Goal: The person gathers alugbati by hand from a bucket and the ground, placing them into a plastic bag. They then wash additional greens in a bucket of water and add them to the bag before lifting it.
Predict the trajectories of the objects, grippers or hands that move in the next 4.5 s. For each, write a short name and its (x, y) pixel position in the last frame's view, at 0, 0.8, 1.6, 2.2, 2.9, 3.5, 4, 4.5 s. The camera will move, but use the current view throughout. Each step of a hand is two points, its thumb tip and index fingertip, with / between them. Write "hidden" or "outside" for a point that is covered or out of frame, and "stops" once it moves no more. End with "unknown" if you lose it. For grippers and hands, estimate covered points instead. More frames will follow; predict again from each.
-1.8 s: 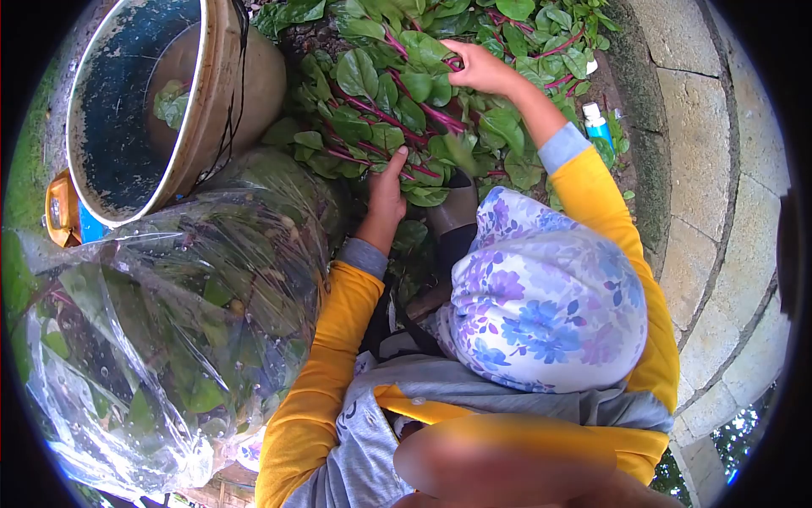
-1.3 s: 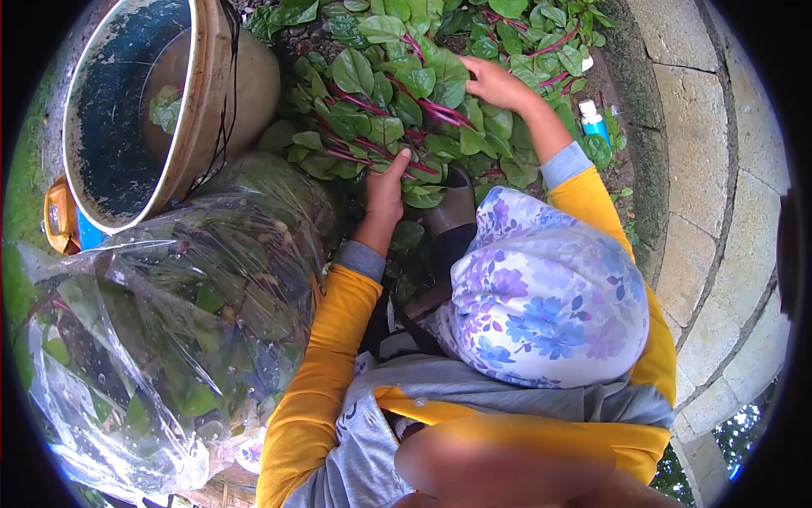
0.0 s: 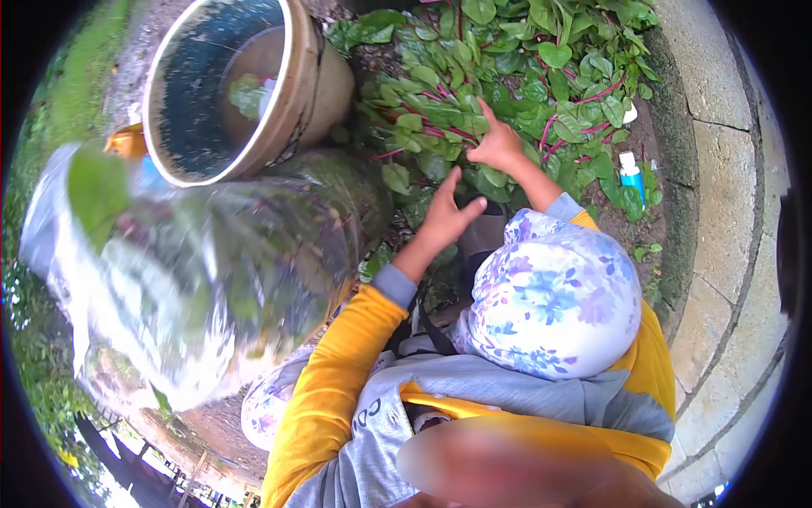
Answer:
clear plastic bag of greens: (203, 269) (203, 269) (203, 269) (203, 269) (211, 272) (203, 268) (213, 273) (216, 285)
bunch of red-stemmed alugbati: (434, 117) hidden (402, 7) (94, 90) (155, 62) outside hidden outside
left hand: (480, 202)/(457, 171) (201, 507)/(158, 467) (153, 442)/(131, 439) (146, 459)/(126, 460) (126, 453)/(116, 413) (127, 434)/(130, 431) (140, 448)/(119, 417) (138, 452)/(122, 421)

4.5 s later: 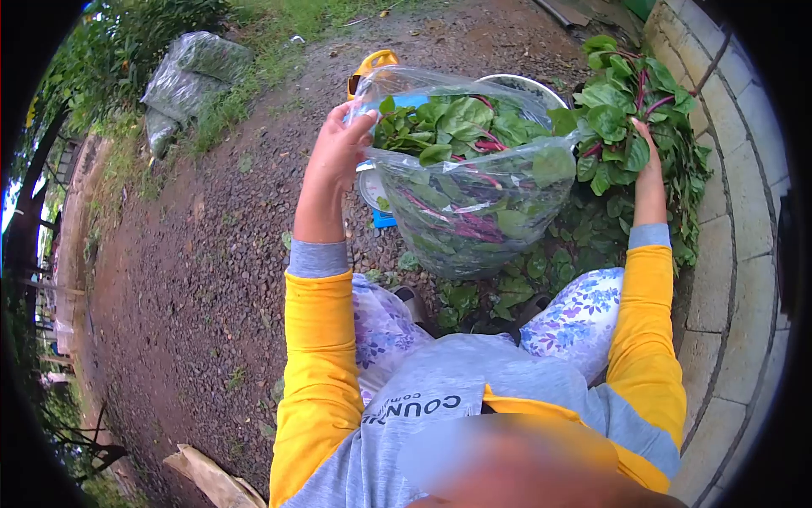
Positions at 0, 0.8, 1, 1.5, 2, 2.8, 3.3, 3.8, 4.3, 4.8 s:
clear plastic bag of greens: (467, 178) (472, 176) (475, 186) (466, 203) (455, 192) (468, 183) stops
bunch of red-stemmed alugbati: (612, 124) (591, 60) (478, 63) (424, 110) (436, 118) (580, 158) hidden hidden hidden hidden
bunch of red-stemmed alugbati: hidden hidden hidden hidden hidden hidden hidden (557, 255) (540, 274) (541, 273)
left hand: (377, 113)/(364, 101) (391, 69)/(393, 74) (370, 62)/(374, 64) (353, 63)/(366, 57) (346, 60)/(361, 52) (556, 189)/(557, 161) (559, 273)/(561, 271) (556, 262)/(556, 264) (539, 257)/(542, 262) (543, 265)/(544, 263)
right hand: (634, 119)/(620, 118) (621, 19)/(610, 24) (502, 56)/(516, 33) (456, 169)/(429, 144) (480, 212)/(443, 179) (664, 199)/(664, 187) (574, 252)/(576, 250) (607, 269)/(614, 260) (655, 298)/(661, 303) (639, 280)/(650, 279)

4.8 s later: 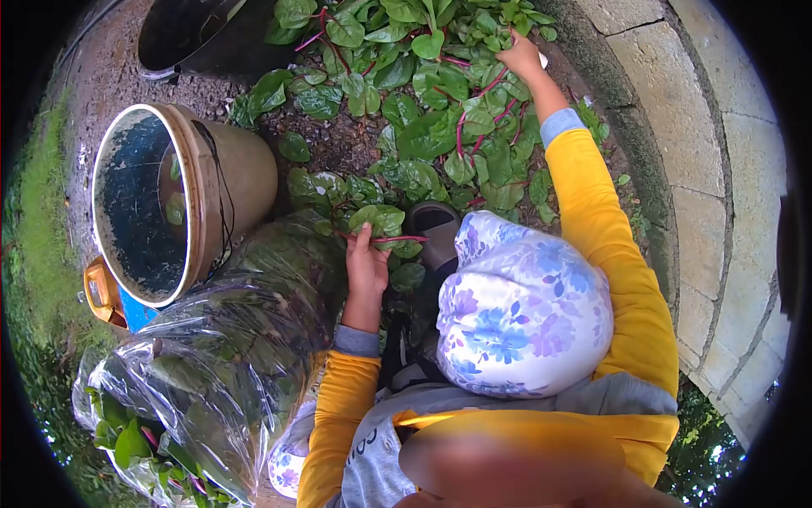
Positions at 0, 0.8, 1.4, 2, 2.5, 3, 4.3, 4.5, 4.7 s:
bunch of red-stemmed alugbati: (377, 231) (355, 239) (335, 217) (333, 216) (336, 227) stops
left hand: (365, 224)/(365, 214) (351, 239)/(342, 228) (348, 216)/(347, 206) (348, 216)/(348, 208) (349, 228)/(348, 221) (344, 220)/(342, 210) (347, 228)/(340, 219) stops
right hand: (491, 52)/(501, 32) (389, 130)/(393, 125) (379, 221)/(378, 215) (380, 237)/(377, 230) (392, 95)/(396, 92) (373, 203)/(372, 197) (363, 130)/(387, 111) (356, 140)/(379, 112) (355, 125)/(364, 94)

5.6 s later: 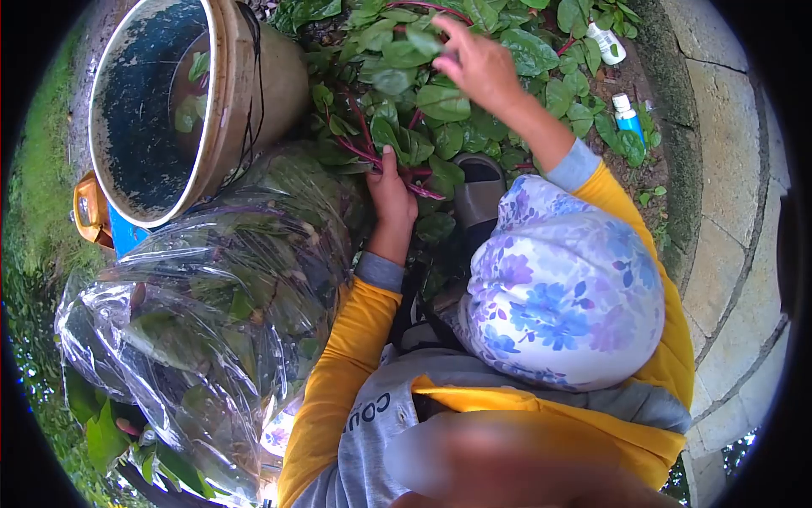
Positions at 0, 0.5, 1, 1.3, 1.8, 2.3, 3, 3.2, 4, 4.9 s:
bunch of red-stemmed alugbati: (381, 146) (387, 132) (386, 122) (400, 128) (389, 122) (396, 143) (389, 151) (387, 149) (392, 119) (401, 116)
left hand: (388, 149)/(387, 139) (395, 138)/(388, 127) (389, 128)/(391, 119) (381, 133)/(389, 123) (402, 126)/(397, 115) (401, 144)/(385, 129) (403, 155)/(386, 141) (402, 153)/(385, 138) (405, 130)/(402, 122) (384, 118)/(401, 107)
right hand: (437, 66)/(431, 37) (468, 26)/(481, 18) (427, 133)/(412, 102) (457, 52)/(468, 30) (423, 132)/(422, 111) (469, 44)/(472, 30) (430, 83)/(438, 30) (467, 53)/(464, 19) (431, 149)/(412, 122) (419, 92)/(416, 85)

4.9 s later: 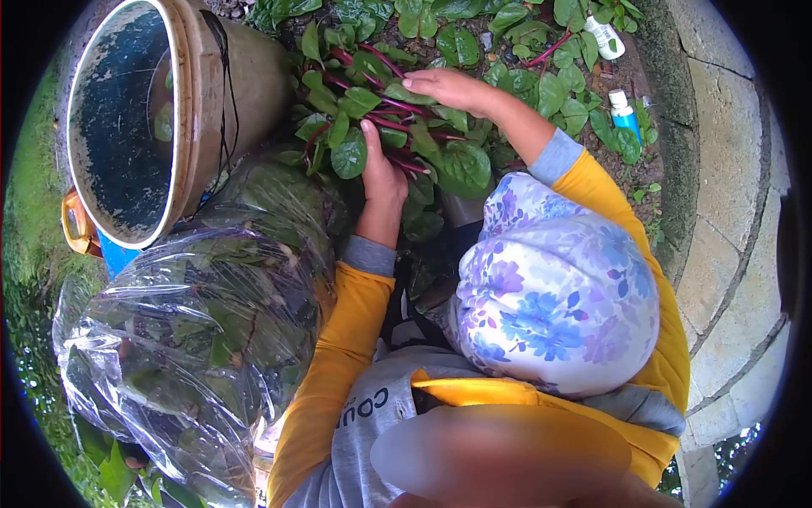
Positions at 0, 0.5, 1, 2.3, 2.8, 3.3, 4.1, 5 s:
clear plastic bag of greens: (190, 337) (190, 337) (190, 337) (190, 337) (190, 337) (169, 315) (177, 354) (214, 383)
bunch of red-stemmed alugbati: (383, 117) (372, 95) (464, 50) (38, 239) hidden hidden (107, 476) outside
left hand: (365, 121)/(383, 107) (380, 108)/(401, 90) (487, 204)/(430, 129) (295, 505)/(273, 492) outside (96, 470)/(89, 455) unknown
right hand: (403, 91)/(400, 82) (411, 135)/(408, 79) (476, 90)/(475, 54) (39, 221)/(33, 203) unknown

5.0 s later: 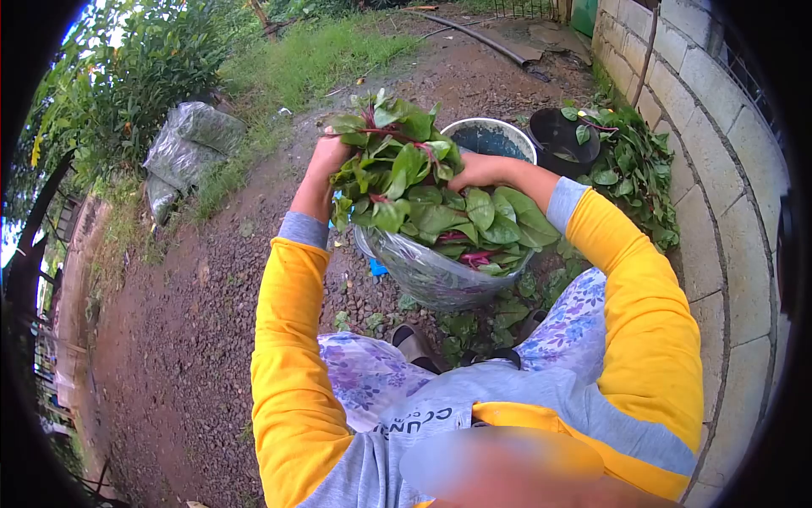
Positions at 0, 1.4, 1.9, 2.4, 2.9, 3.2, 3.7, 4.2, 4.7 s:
clear plastic bag of greens: (444, 241) (453, 227) (447, 211) (435, 209) (449, 208) (447, 211) (460, 204) (469, 181) (442, 184)
bunch of red-stemmed alugbati: (406, 165) (439, 187) hidden hidden hidden hidden hidden hidden hidden
left hand: (357, 129)/(366, 130) (366, 159)/(351, 157) (342, 140)/(346, 147) (336, 154)/(341, 155) (339, 139)/(341, 144) (330, 136)/(340, 134) (338, 118)/(349, 127) (259, 94)/(267, 96) (257, 120)/(270, 112)
right hand: (449, 189)/(432, 173) (494, 186)/(501, 166) (574, 203)/(550, 165) (552, 165)/(551, 159) (551, 164)/(553, 157) (515, 155)/(514, 153) (567, 103)/(556, 132) outside/(574, 14) outside/(571, 22)

